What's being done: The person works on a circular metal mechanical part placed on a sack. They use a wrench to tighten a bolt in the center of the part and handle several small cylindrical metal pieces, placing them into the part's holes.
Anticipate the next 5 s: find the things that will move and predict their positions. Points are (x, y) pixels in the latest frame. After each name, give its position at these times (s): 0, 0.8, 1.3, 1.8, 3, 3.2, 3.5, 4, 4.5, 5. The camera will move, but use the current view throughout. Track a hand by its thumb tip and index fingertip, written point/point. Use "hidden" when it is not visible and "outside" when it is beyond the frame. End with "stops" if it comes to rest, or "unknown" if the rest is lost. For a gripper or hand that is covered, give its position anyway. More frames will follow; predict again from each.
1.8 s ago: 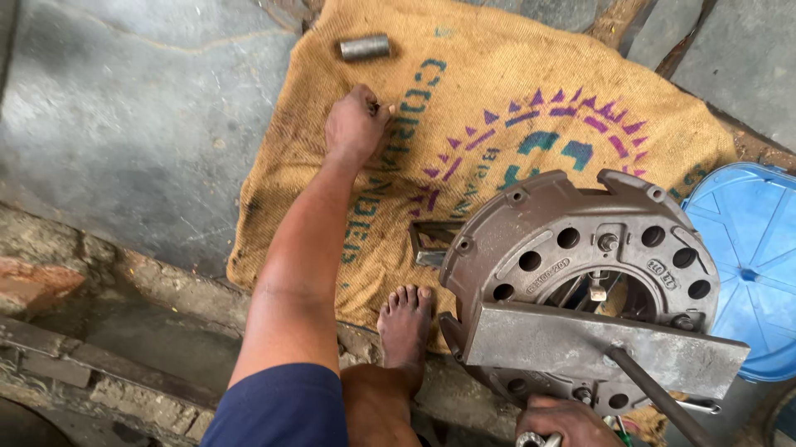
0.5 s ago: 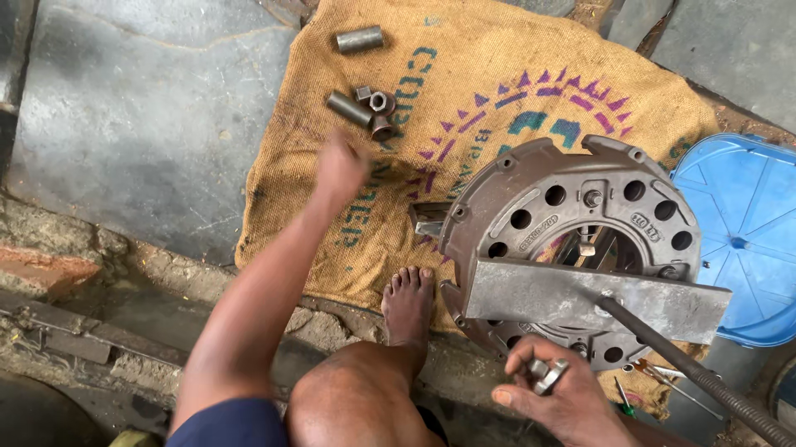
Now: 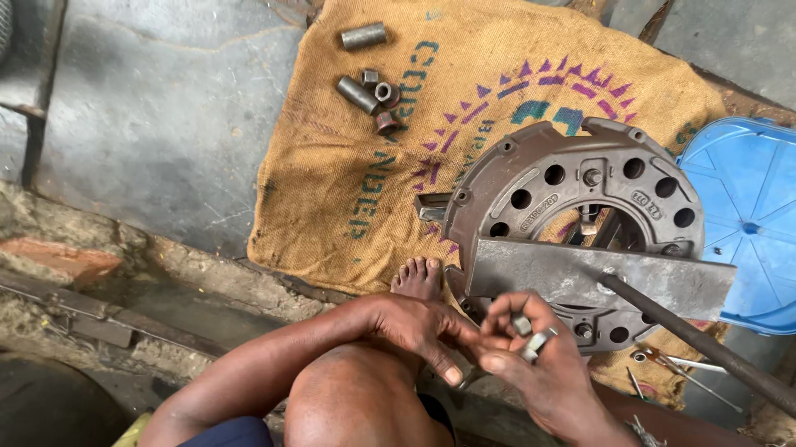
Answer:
flat steel bar with hole: (602, 279) (602, 279) (605, 254) (639, 256) hidden hidden outside outside (676, 297) (630, 266)
threaded rod with steel base plate: (684, 335) (684, 335) (684, 335) (684, 335) hidden hidden outside outside outside outside
silver open-ended wrench: (537, 345) (307, 193) (320, 170) stops
left hand: (455, 383)/(486, 360) (348, 178)/(315, 149) (514, 256)/(462, 205) (557, 215)/(492, 181) outside outside outside outside outside outside
right hand: (486, 358)/(493, 315) (649, 343)/(647, 301) (677, 272)/(718, 219) (742, 220)/(716, 236) unknown

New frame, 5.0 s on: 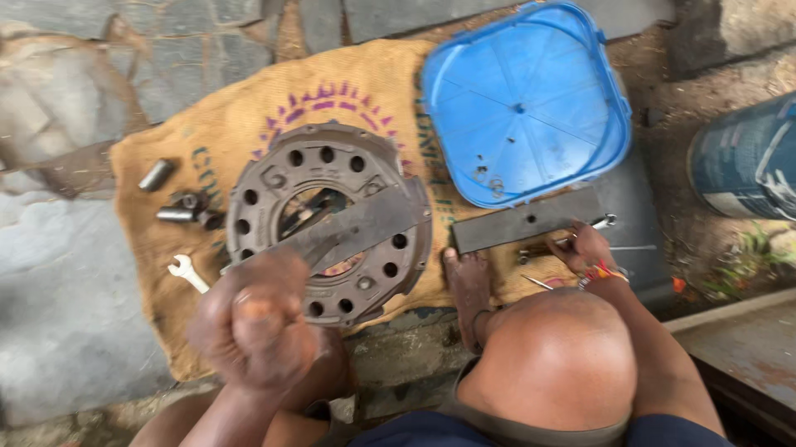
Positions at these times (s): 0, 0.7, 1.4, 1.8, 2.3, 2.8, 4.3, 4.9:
round metal clutch pressure plate: (328, 223) (328, 223) (328, 223) (328, 223) (328, 223) (328, 223) (331, 241) (354, 218)
flat steel bar with hole: (527, 220) (511, 244) stops
threaded rod with steel base plate: (348, 233) (248, 331) (313, 277) (308, 250) (279, 296) (121, 352) (209, 301) (217, 278)
steel hex nut: hidden (362, 380) hidden hidden hidden hidden (524, 236) (524, 236)
left hand: (263, 292)/(290, 294) (322, 306)/(319, 285) (318, 318)/(309, 273) (307, 298)/(313, 270) (368, 264)/(367, 259) (41, 283)/(89, 310) (191, 269)/(213, 279) (245, 262)/(252, 275)
right hand: (570, 217)/(567, 222) (464, 278)/(415, 234) (535, 196)/(539, 187) (531, 243)/(546, 240) (495, 194)/(498, 179) (383, 102)/(399, 94) (347, 160)/(367, 143) (410, 145)/(428, 163)

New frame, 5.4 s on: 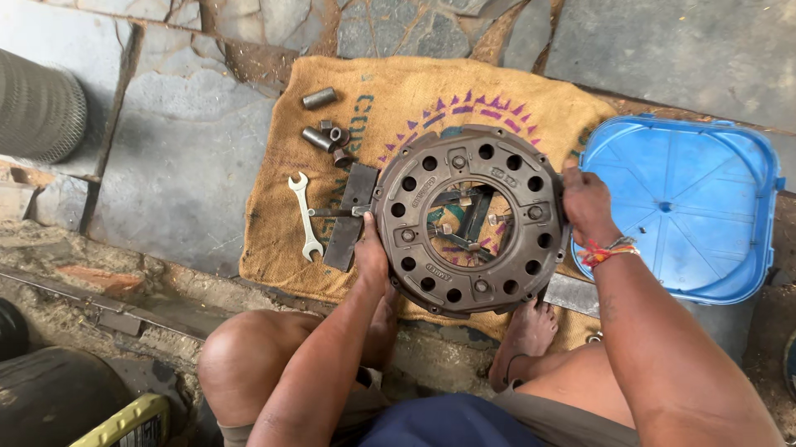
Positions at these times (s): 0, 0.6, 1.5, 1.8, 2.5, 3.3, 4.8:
round metal clutch pressure plate: (470, 221) (472, 218) (499, 246) (470, 273) (467, 313) stops
threaded rod with steel base plate: (350, 215) (350, 215) (350, 215) (350, 215) (365, 199) (456, 194) (531, 217)
left hand: (368, 213)/(386, 232) (374, 199)/(394, 209) (389, 216)/(417, 233) (383, 226)/(418, 234) (354, 185)/(345, 185) (411, 120)/(416, 121) (549, 213)/(550, 210)
right hand: (568, 161)/(564, 176) (569, 175)/(566, 199) (599, 220)/(587, 227) (547, 256)/(562, 269) (494, 325)/(510, 307) (486, 330)/(506, 311) (484, 321)/(507, 304)

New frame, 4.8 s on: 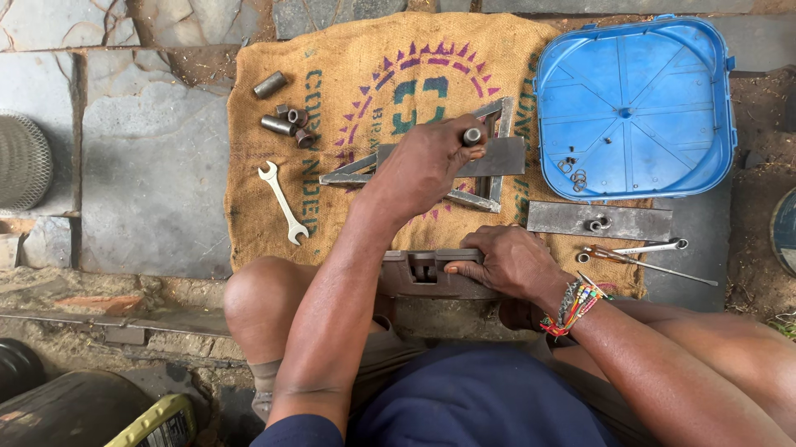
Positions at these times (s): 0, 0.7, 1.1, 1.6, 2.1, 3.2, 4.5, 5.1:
round metal clutch pressure plate: (442, 274) (440, 267) (440, 258) (444, 256) (456, 251) (430, 273) (457, 171) (444, 144)
threaded rod with steel base plate: (463, 155) (465, 160) (467, 159) (443, 164) stops
left hand: (478, 147)/(480, 145) (492, 145)/(487, 141) (474, 158)/(469, 112) (350, 211)/(360, 211) (356, 221)/(365, 229) (354, 233)/(373, 233) (265, 157)/(295, 146) (276, 121)/(306, 120)
right hand: (451, 272)/(472, 251) (454, 262)/(473, 243) (458, 254)/(478, 240) (487, 258)/(500, 239) (534, 231)/(528, 228) (476, 272)/(494, 252) (606, 62)/(587, 104) (558, 9)/(563, 61)

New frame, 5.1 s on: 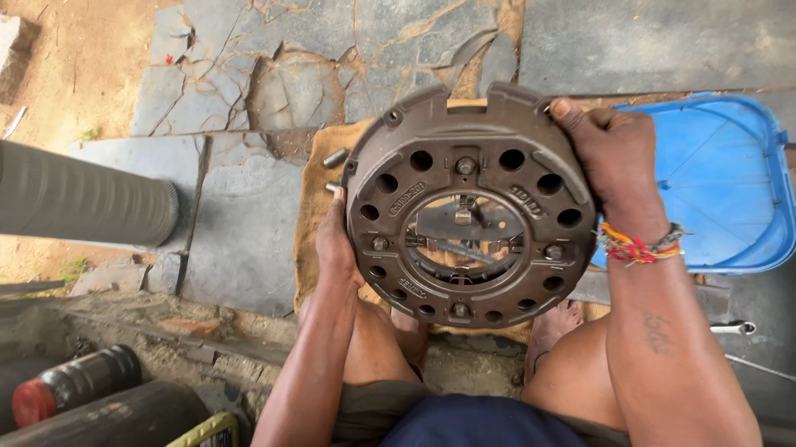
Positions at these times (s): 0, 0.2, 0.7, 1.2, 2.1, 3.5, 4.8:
round metal clutch pressure plate: (469, 211) (466, 201) (487, 195) (497, 210) (492, 221) (487, 219) (481, 218)
left hand: (336, 193)/(359, 192) (340, 189)/(366, 186) (359, 179)/(384, 179) (391, 187)/(408, 196) (407, 181)/(399, 204) (420, 203)/(402, 217) (415, 207)/(406, 225)
right hand: (557, 106)/(569, 142) (550, 101)/(565, 130) (571, 90)/(582, 122) (561, 118)/(577, 150) (558, 154)/(569, 184) (583, 181)/(564, 209) (584, 174)/(581, 197)

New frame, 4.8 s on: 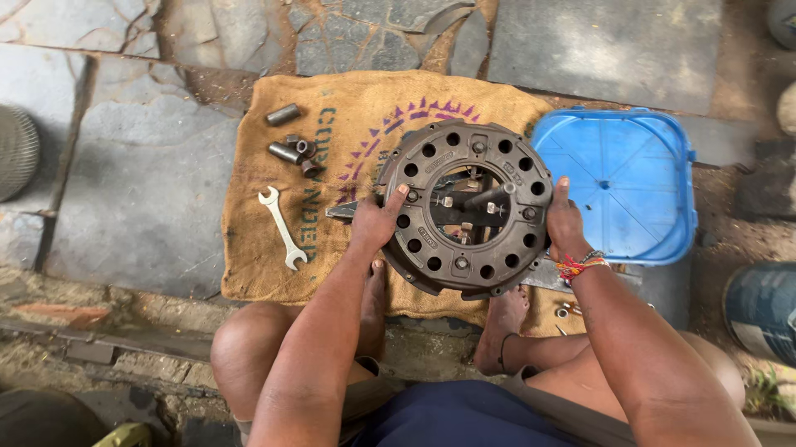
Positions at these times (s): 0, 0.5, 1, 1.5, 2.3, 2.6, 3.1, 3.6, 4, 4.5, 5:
flat steel bar with hole: (616, 276) (616, 276) (616, 276) (616, 276) (616, 276) (616, 276) (616, 276) (601, 273) (603, 275) (599, 275) (609, 285)
left hand: (405, 188)/(384, 206) (400, 151)/(375, 150) (407, 177)/(389, 168) (401, 182)/(373, 181) (404, 194)/(379, 187) (406, 197)/(378, 188) (414, 193)/(378, 190) (410, 193)/(387, 186) (413, 194)/(391, 188) (413, 190)/(391, 184) (413, 188)/(388, 182)
right hand: (566, 178)/(549, 198) (560, 239)/(530, 241) (569, 207)/(547, 217) (557, 200)/(560, 205) (551, 186)/(554, 185) (551, 183)/(555, 181) (600, 255)/(601, 268) (547, 278)/(558, 285) (535, 270)/(545, 273) (541, 282)/(553, 279) (582, 283)/(576, 316)

